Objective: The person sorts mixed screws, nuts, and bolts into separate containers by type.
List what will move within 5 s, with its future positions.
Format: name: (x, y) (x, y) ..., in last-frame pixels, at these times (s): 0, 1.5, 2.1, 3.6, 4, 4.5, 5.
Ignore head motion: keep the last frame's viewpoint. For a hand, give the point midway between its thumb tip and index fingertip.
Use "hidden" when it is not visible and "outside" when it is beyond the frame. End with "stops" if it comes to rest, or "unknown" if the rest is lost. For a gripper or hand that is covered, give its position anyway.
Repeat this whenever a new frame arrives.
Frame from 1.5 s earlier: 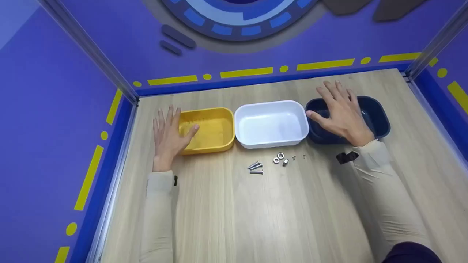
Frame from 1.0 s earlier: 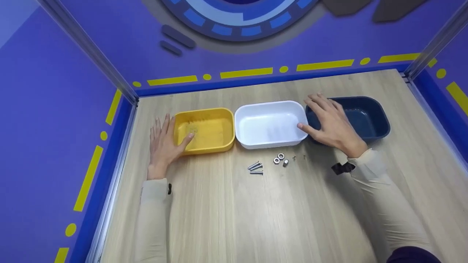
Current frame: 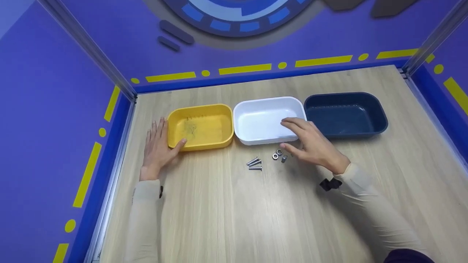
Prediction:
long silver bolt: (255, 169) (255, 169) (255, 169) (246, 159) (239, 153) (229, 147) (223, 138)
right hand: (283, 138) (263, 170) (259, 172) (251, 164) (244, 157) (234, 150) (229, 142)

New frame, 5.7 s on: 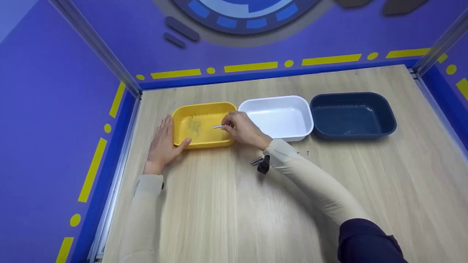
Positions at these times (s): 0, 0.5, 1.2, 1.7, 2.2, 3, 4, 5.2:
long silver bolt: (219, 126) (212, 121) (208, 116) (208, 120) stops
right hand: (225, 130) (217, 124) (213, 118) (213, 117) (215, 117) (229, 123) (250, 146) (263, 162)

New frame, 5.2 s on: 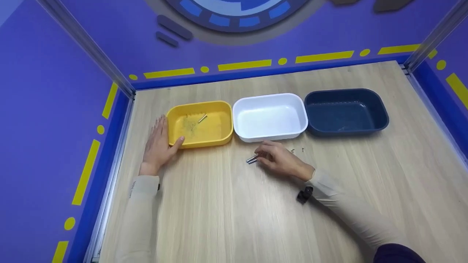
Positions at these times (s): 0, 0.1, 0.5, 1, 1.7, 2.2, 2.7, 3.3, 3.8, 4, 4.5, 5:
long silver bolt: (253, 161) (253, 161) (253, 161) (252, 163) (252, 163) (250, 162) (246, 157) (238, 149) (225, 138) (221, 135) (213, 129) (204, 121)
right hand: (259, 160) (259, 161) (260, 163) (258, 166) (257, 167) (255, 165) (253, 161) (243, 154) (231, 142) (227, 139) (218, 133) (210, 125)

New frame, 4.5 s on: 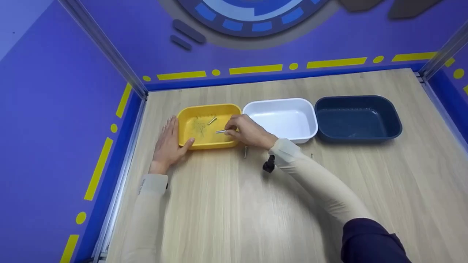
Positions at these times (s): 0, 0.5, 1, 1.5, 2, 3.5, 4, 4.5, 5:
long silver bolt: (222, 131) (214, 123) (211, 120) (209, 119) (215, 121) stops
right hand: (227, 136) (220, 127) (217, 124) (214, 123) (217, 120) (239, 148) (242, 159) (244, 161) (247, 163)

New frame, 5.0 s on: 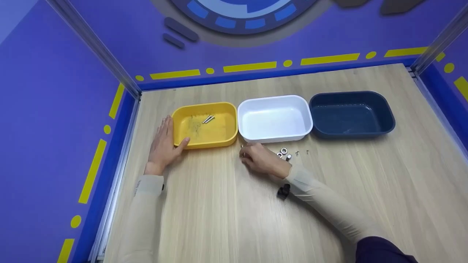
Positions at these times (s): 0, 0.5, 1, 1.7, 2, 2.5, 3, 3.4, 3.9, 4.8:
long silver bolt: (242, 148) (246, 152) (243, 151) (237, 150) (237, 152) (235, 155) (232, 153) (229, 152) (224, 145) (215, 128)
right hand: (244, 161) (249, 160) (247, 161) (243, 159) (241, 158) (239, 159) (236, 157) (234, 155) (229, 147) (220, 130)

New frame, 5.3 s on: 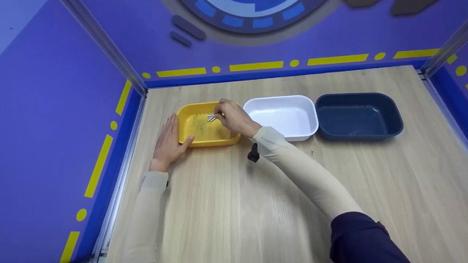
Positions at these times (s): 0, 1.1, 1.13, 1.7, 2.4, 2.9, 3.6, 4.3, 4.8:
long silver bolt: (212, 115) (225, 122) stops
right hand: (217, 119) (211, 113) (211, 113) (210, 113) (220, 111) (236, 110) (256, 117) (276, 130) (286, 138)

